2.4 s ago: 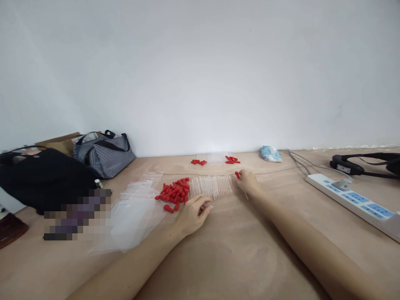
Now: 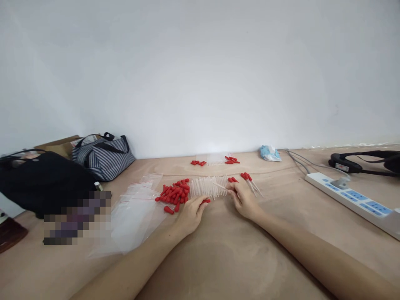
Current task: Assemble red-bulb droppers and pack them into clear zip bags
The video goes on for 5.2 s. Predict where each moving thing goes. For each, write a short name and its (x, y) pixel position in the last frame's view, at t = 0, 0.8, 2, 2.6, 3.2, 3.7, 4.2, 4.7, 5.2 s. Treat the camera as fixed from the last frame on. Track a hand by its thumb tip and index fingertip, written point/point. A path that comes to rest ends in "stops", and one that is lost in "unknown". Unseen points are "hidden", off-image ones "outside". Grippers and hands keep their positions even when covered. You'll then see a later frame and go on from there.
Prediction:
red rubber bulb: (206, 201) (204, 202) (207, 211) (233, 174) (240, 177) (241, 176) hidden hidden hidden
clear glass dropper tube: (223, 187) (216, 202) (219, 209) (240, 183) hidden hidden hidden hidden hidden
red rubber bulb: hidden hidden hidden hidden hidden hidden hidden (175, 184) (198, 191)
left hand: (206, 203)/(212, 201) (206, 202)/(209, 205) (211, 212)/(211, 217) (206, 208)/(208, 194) (208, 212)/(211, 207) (208, 211)/(210, 208) (192, 189)/(193, 190) (176, 188)/(177, 190) (195, 188)/(200, 186)
right hand: (230, 191)/(225, 190) (223, 207)/(218, 207) (223, 208)/(220, 211) (241, 184)/(240, 182) (241, 182)/(245, 184) (239, 180)/(242, 183) (228, 181)/(232, 184) (229, 179)/(232, 184) (228, 200)/(225, 200)

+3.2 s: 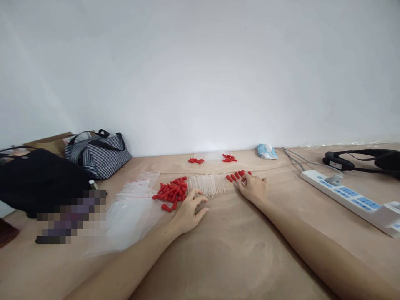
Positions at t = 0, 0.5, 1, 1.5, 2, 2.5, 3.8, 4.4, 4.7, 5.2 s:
red rubber bulb: hidden hidden hidden (172, 182) (195, 189) (203, 209) (204, 204) (204, 209) (204, 211) (204, 207)
clear glass dropper tube: hidden hidden hidden hidden (220, 194) (217, 203) (214, 206) (215, 209) (215, 210) (213, 207)
left hand: (205, 209)/(208, 205) (205, 209)/(208, 206) (189, 187)/(191, 188) (174, 187)/(174, 188) (193, 186)/(198, 184) (202, 215)/(207, 206) (206, 205)/(208, 210) (208, 211)/(209, 216) (208, 212)/(210, 218) (206, 208)/(208, 213)
right hand: (238, 180)/(242, 182) (236, 178)/(239, 181) (226, 179)/(229, 182) (227, 177)/(229, 182) (226, 198)/(222, 198) (225, 206)/(220, 205) (221, 211)/(216, 210) (222, 209)/(220, 214) (219, 209)/(218, 216) (217, 209)/(217, 213)

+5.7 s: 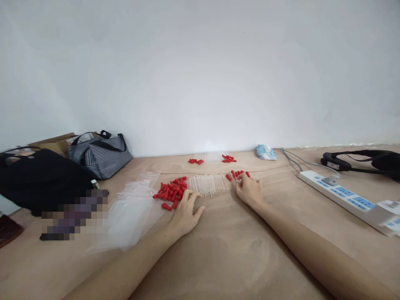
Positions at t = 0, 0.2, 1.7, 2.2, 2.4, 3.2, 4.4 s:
red rubber bulb: hidden hidden (184, 181) (187, 180) (203, 200) (204, 205) (202, 208)
left hand: (200, 207)/(202, 199) (201, 207)/(203, 206) (183, 184)/(185, 187) (188, 182)/(192, 181) (202, 202)/(202, 199) (205, 205)/(209, 209) (207, 209)/(209, 213)
right hand: (239, 182)/(238, 180) (237, 182)/(237, 183) (219, 206)/(222, 206) (215, 210)/(218, 208) (222, 203)/(224, 205) (224, 204)/(221, 206) (221, 208)/(218, 211)

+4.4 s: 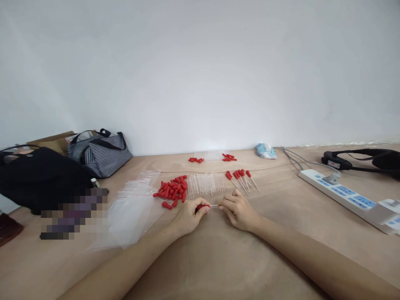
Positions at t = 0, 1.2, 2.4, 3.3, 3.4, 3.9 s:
red rubber bulb: (202, 207) (231, 170) hidden hidden hidden hidden
clear glass dropper tube: (214, 206) (237, 180) hidden hidden hidden hidden
left hand: (208, 207)/(209, 211) (207, 210)/(207, 191) (209, 211)/(210, 209) (182, 185)/(178, 186) (182, 185)/(178, 189) (187, 182)/(186, 187)
right hand: (222, 206)/(218, 209) (236, 179)/(235, 178) (246, 178)/(245, 178) (226, 179)/(228, 183) (224, 179)/(227, 184) (222, 179)/(225, 182)

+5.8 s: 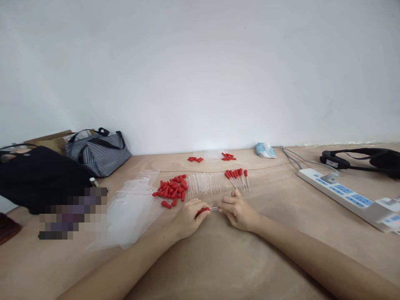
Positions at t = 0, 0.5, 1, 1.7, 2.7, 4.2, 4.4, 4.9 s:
red rubber bulb: (203, 210) (203, 211) (203, 212) (210, 194) hidden hidden hidden hidden
clear glass dropper tube: (214, 209) (214, 210) (215, 210) (221, 197) hidden hidden hidden hidden
red rubber bulb: hidden hidden hidden hidden hidden (186, 196) (194, 195) (206, 206)
left hand: (207, 210)/(209, 215) (210, 212)/(210, 217) (209, 215)/(212, 214) (207, 209)/(205, 192) (205, 210)/(208, 205) (186, 185)/(190, 187) (185, 186)/(193, 183) (208, 207)/(203, 203)
right hand: (221, 208)/(219, 213) (217, 209)/(215, 214) (220, 210)/(215, 210) (227, 196)/(224, 196) (228, 179)/(230, 182) (228, 194)/(232, 199) stops

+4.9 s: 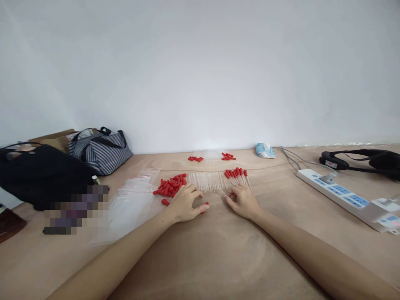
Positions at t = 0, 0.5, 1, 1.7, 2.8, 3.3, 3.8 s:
red rubber bulb: (206, 205) (201, 203) (200, 200) (203, 209) (246, 173) stops
clear glass dropper tube: (223, 193) (215, 201) (212, 201) (213, 208) (250, 181) (249, 181) (250, 184)
left hand: (207, 206)/(203, 201) (203, 206)/(204, 207) (203, 202)/(206, 204) (206, 210)/(207, 216) (204, 209)/(208, 205) (204, 209)/(207, 207) (200, 202)/(201, 202)
right hand: (226, 196)/(230, 199) (221, 203)/(217, 204) (216, 207)/(214, 207) (218, 208)/(214, 211) (249, 176)/(251, 175) (247, 178)/(247, 178) (227, 179)/(228, 182)

